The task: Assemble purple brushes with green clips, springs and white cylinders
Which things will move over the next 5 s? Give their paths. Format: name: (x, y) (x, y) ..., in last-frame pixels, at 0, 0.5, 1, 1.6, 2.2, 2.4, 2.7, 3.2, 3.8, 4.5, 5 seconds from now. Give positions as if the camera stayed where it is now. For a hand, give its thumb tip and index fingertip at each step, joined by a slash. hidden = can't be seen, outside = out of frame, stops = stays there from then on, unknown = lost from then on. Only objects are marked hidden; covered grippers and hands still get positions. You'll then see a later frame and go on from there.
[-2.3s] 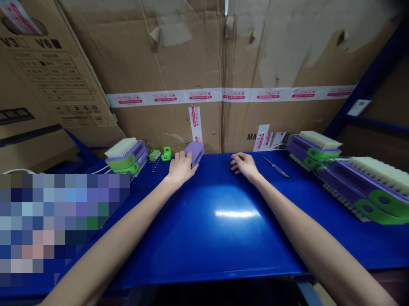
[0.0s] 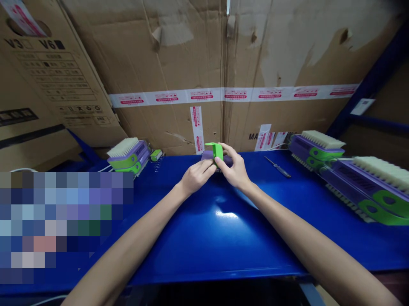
purple brush body: (216, 159) (217, 160) (210, 160) (211, 159) (206, 162) (205, 163) (204, 163) (207, 165) (208, 163) (214, 160) (217, 159)
green U-shaped clip: (215, 151) (246, 148) (229, 160) (227, 160) (225, 163) (223, 163) (222, 163) (223, 158) (223, 156) (224, 166) (230, 162)
left hand: (214, 170)/(218, 168) (211, 168)/(211, 158) (212, 169)/(205, 161) (222, 169)/(213, 148) (214, 171)/(213, 152) (212, 170)/(213, 154) (212, 171)/(215, 153) (216, 173)/(221, 153) (218, 171)/(219, 152) (216, 169)/(211, 154) (190, 150)/(188, 146)
right hand: (216, 158)/(217, 142) (247, 144)/(246, 142) (231, 157)/(230, 154) (227, 157)/(227, 155) (220, 167)/(222, 153) (224, 163)/(221, 155) (226, 159)/(220, 159) (226, 157)/(220, 160) (225, 154)/(221, 154) (223, 159)/(224, 151) (224, 157)/(229, 148)

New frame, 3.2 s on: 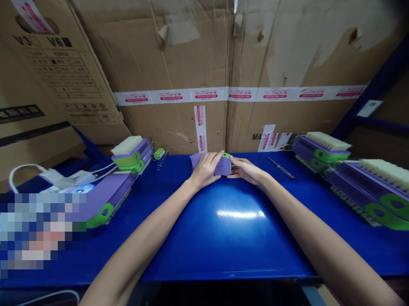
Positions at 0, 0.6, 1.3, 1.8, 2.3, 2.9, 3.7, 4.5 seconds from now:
purple brush body: (210, 164) (211, 163) (217, 159) (220, 159) stops
green U-shaped clip: (227, 158) (227, 156) (227, 165) (233, 162) stops
small flat green plate: (159, 152) (159, 152) (159, 152) (159, 152) (160, 150) hidden hidden (178, 154)
metal spring: (162, 162) (162, 162) (162, 162) (162, 162) (166, 159) (170, 156) (169, 154) hidden
left hand: (219, 172)/(224, 152) (220, 171)/(223, 152) (219, 168)/(214, 154) (193, 149)/(191, 146) (165, 155)/(162, 154) (164, 158)/(162, 158) (162, 157)/(166, 152) (178, 150)/(179, 148)
right hand: (229, 157)/(223, 160) (228, 154)/(224, 154) (226, 158)/(227, 150) (227, 157)/(232, 148) stops

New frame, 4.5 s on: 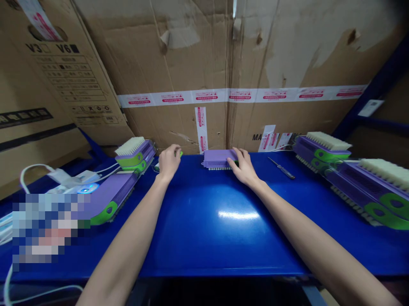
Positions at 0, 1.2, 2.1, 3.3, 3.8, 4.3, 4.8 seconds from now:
purple brush body: (221, 159) (227, 157) (229, 154) stops
green U-shaped clip: (236, 162) hidden (245, 157) stops
small flat green plate: (180, 154) (194, 171) hidden (209, 169) (211, 172) (212, 170) (217, 166)
left hand: (180, 150)/(181, 149) (179, 160)/(179, 158) (209, 159)/(202, 154) (221, 164)/(218, 166) (224, 168)/(221, 167) (220, 162)/(218, 164) (220, 166)/(217, 161)
right hand: (228, 159)/(231, 148) (229, 162)/(229, 152) (233, 152)/(228, 153) (229, 153)/(225, 154) (221, 161)/(221, 158) (221, 160)/(223, 159) (218, 161)/(223, 161)

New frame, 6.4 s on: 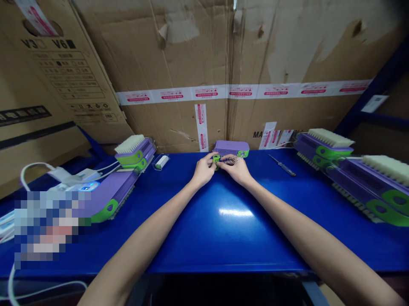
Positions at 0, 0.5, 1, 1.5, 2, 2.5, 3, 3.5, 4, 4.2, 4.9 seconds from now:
small flat green plate: (216, 160) (216, 164) (216, 164) (217, 164) (217, 166) (218, 165) (219, 167) (218, 168) (219, 165) (217, 163) (215, 159)
left hand: (217, 164)/(219, 153) (218, 164)/(218, 156) (218, 165)/(219, 156) (218, 168)/(221, 157) (219, 170)/(223, 156) (221, 171)/(224, 156) (220, 170)/(224, 157) (221, 171)/(225, 159) (221, 174)/(223, 157) (221, 171)/(220, 155) (216, 163)/(216, 151)

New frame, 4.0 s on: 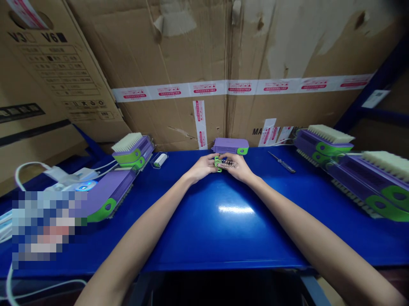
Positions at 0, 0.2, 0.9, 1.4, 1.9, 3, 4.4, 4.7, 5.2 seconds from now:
purple brush body: (231, 146) (231, 146) (231, 146) (231, 146) (236, 147) (222, 155) stops
green U-shaped clip: (242, 150) (242, 150) (242, 150) (242, 150) hidden (235, 161) stops
small flat green plate: (218, 162) (216, 160) (214, 156) (199, 153) (184, 152) (202, 157) (200, 157) (202, 157) hidden
metal spring: (227, 162) (221, 159) (225, 155) (206, 152) (190, 152) hidden hidden hidden hidden
left hand: (221, 172)/(222, 155) (220, 169)/(219, 153) (215, 161)/(215, 148) (204, 156)/(198, 143) (190, 153)/(184, 145) (204, 153)/(202, 151) (202, 155)/(201, 155) (203, 153)/(202, 155) (197, 152)/(198, 153)
right hand: (221, 165)/(218, 161) (219, 165)/(216, 158) (217, 154)/(219, 153) (217, 160)/(219, 151) (237, 158)/(237, 145) (226, 166)/(226, 148) (224, 167)/(223, 149) (224, 166)/(223, 148) (225, 165)/(225, 147)

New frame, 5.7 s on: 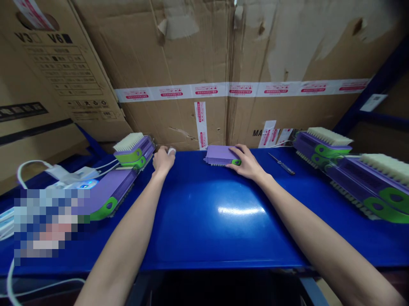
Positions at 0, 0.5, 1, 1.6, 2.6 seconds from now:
green U-shaped clip: (236, 161) (236, 160) (236, 161) (238, 153) (238, 152)
white cylinder: (171, 152) (165, 149) (172, 150) (175, 144) (201, 154)
left hand: (174, 151)/(170, 150) (171, 145)/(171, 148) (175, 151)/(172, 149) (181, 142)/(176, 138) (207, 154)/(205, 148)

